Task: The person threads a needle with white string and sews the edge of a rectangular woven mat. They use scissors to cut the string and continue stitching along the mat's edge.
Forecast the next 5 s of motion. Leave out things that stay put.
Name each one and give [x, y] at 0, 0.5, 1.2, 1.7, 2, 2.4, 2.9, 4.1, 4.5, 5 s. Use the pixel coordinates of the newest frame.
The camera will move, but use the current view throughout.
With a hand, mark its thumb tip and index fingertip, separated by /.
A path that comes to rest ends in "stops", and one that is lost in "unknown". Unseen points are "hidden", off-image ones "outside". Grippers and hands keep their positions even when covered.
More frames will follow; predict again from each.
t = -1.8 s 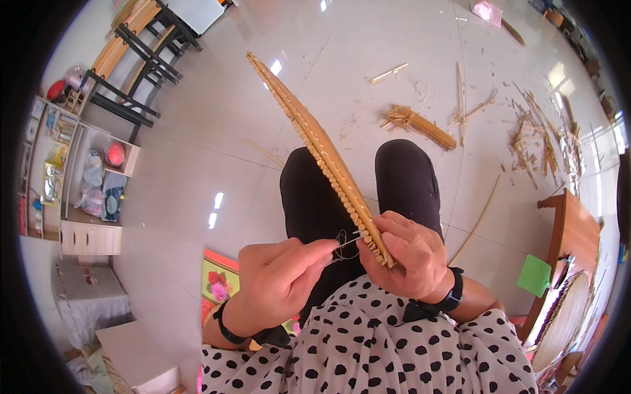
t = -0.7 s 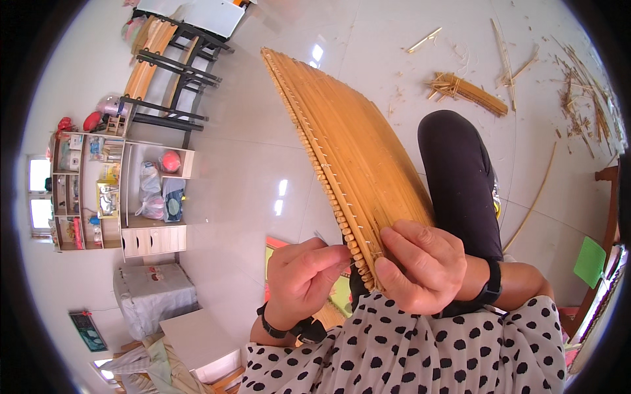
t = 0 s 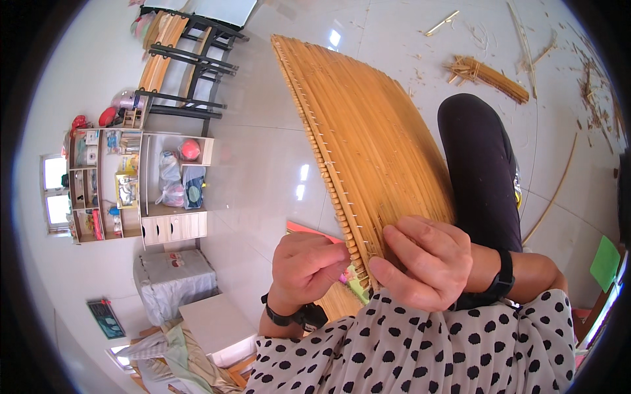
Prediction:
rectangular woven reed mat: [367, 146] [369, 145] [369, 144] [370, 143] [370, 144] [368, 144] [365, 130] [403, 127] [403, 127] [405, 120]
metal sewing needle: hidden hidden [373, 259] [377, 261] [392, 245] [398, 239] hidden hidden hidden [423, 255]
white string: hidden hidden [375, 263] [373, 264] hidden hidden hidden hidden hidden [427, 250]
left hand: [348, 254]/[349, 248] [361, 256]/[358, 253] [366, 260]/[371, 246] [368, 257]/[373, 243] [368, 250]/[362, 247] [364, 250]/[357, 248] [357, 178]/[374, 164] [409, 195]/[409, 180] [438, 237]/[437, 230] [418, 262]/[410, 266]
right hand: [385, 268]/[376, 256] [401, 254]/[399, 248] [406, 263]/[404, 244] [403, 259]/[403, 246] [401, 261]/[398, 249] [392, 260]/[397, 246] [390, 236]/[390, 228] [454, 213]/[446, 217] [452, 224]/[447, 230] [447, 230]/[449, 239]

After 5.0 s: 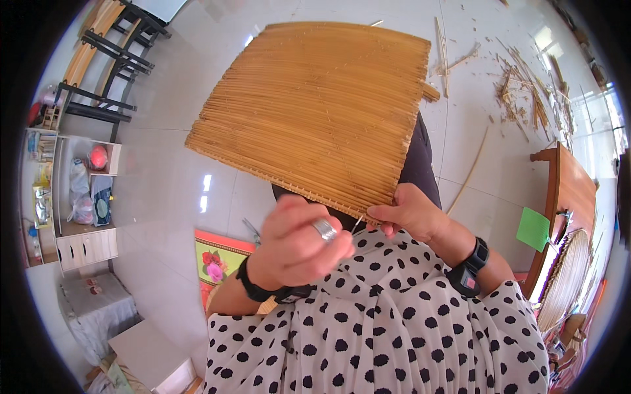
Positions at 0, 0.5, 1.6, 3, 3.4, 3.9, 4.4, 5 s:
metal sewing needle: [355, 227] [37, 153] hidden [343, 224] [360, 226] [318, 164] [334, 157] [295, 148]
white string: [359, 222] [206, 189] [335, 180] [285, 159] [290, 158] [349, 184] [349, 181] [348, 192]
right hand: [369, 209]/[371, 219] [367, 212]/[371, 224] [367, 213]/[366, 217] [362, 220]/[360, 221] [360, 220]/[361, 223] [363, 218]/[365, 222] [363, 218]/[360, 219] [365, 208]/[357, 204]

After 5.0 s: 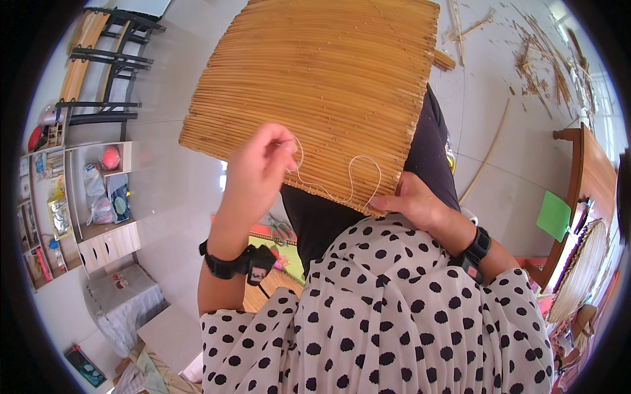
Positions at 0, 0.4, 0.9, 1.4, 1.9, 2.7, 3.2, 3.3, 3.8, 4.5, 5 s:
rectangular woven reed mat: [320, 89] [322, 92] outside [347, 93] [321, 58] [315, 58] [314, 59] [315, 59] [305, 60] [263, 111] [269, 110]
metal sewing needle: [285, 143] [319, 141] [128, 168] [177, 194] [328, 81] [350, 82] [345, 78] [344, 79] [337, 90] [269, 179] [260, 192]
white string: [347, 187] [337, 178] [261, 182] [289, 196] [334, 152] [255, 166] [253, 169] [253, 169] [247, 169] [278, 187] [275, 192]
left hand: [288, 142]/[288, 144] [288, 169]/[297, 156] [135, 188]/[135, 175] [168, 192]/[168, 186] [308, 104]/[317, 92] [337, 106]/[330, 95] [330, 105]/[325, 95] [329, 106]/[324, 95] [320, 121]/[317, 107] [260, 191]/[259, 182] [254, 200]/[257, 186]
right hand: [370, 199]/[362, 194] [395, 165]/[377, 151] [451, 123]/[458, 113] [389, 82]/[397, 78] [367, 59]/[372, 52] [380, 86]/[382, 70] [379, 87]/[381, 71] [379, 87]/[381, 72] [374, 102]/[379, 95] [303, 173]/[285, 144] [290, 182]/[273, 150]

